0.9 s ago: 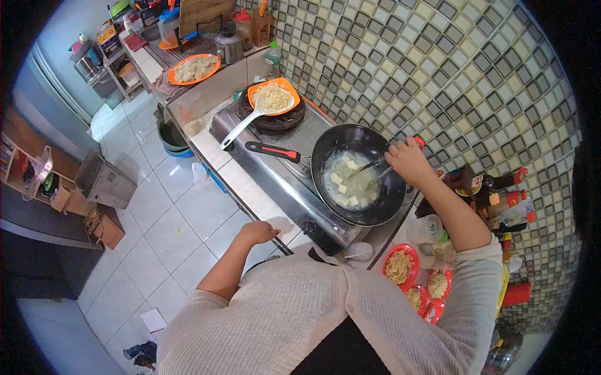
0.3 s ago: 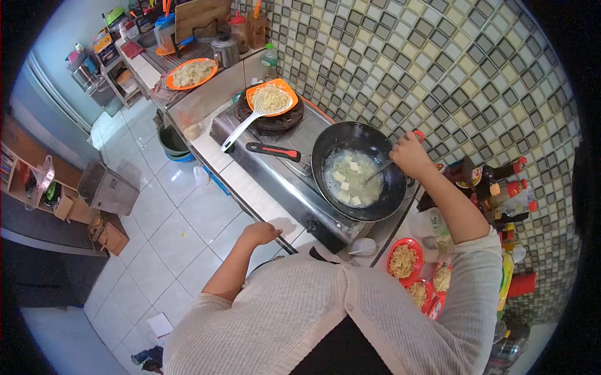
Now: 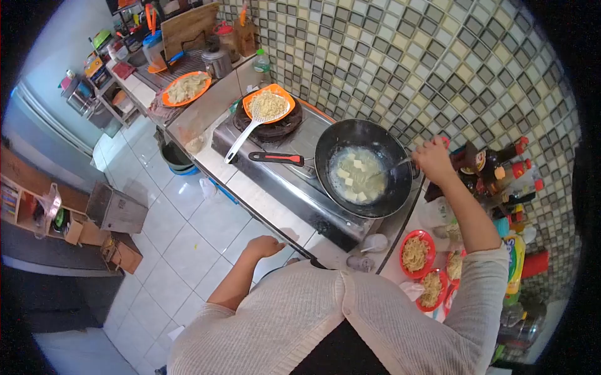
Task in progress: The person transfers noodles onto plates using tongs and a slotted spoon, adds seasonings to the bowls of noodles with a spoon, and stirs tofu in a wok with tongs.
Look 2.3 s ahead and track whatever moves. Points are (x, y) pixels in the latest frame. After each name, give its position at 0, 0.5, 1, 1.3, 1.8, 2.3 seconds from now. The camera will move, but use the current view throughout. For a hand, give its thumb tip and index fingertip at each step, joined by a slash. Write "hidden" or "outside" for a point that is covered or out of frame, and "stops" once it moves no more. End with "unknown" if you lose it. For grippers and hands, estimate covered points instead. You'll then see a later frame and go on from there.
metal tongs with red handle: (409, 160) (416, 173) (399, 175) (396, 156) (379, 173) (383, 190)
round orange plate of pale dumplings: (187, 89) (187, 89) (187, 89) (187, 89) (186, 90) (180, 101)
left hand: (285, 244)/(276, 249) (294, 238)/(283, 243) (220, 176)/(227, 176) (185, 112)/(187, 111) (186, 98)/(182, 96) (172, 120)/(173, 115)
right hand: (421, 160)/(420, 159) (436, 178)/(432, 171) (425, 187)/(428, 186) (411, 173)/(413, 177) (388, 186)/(380, 196) (395, 206)/(404, 205)

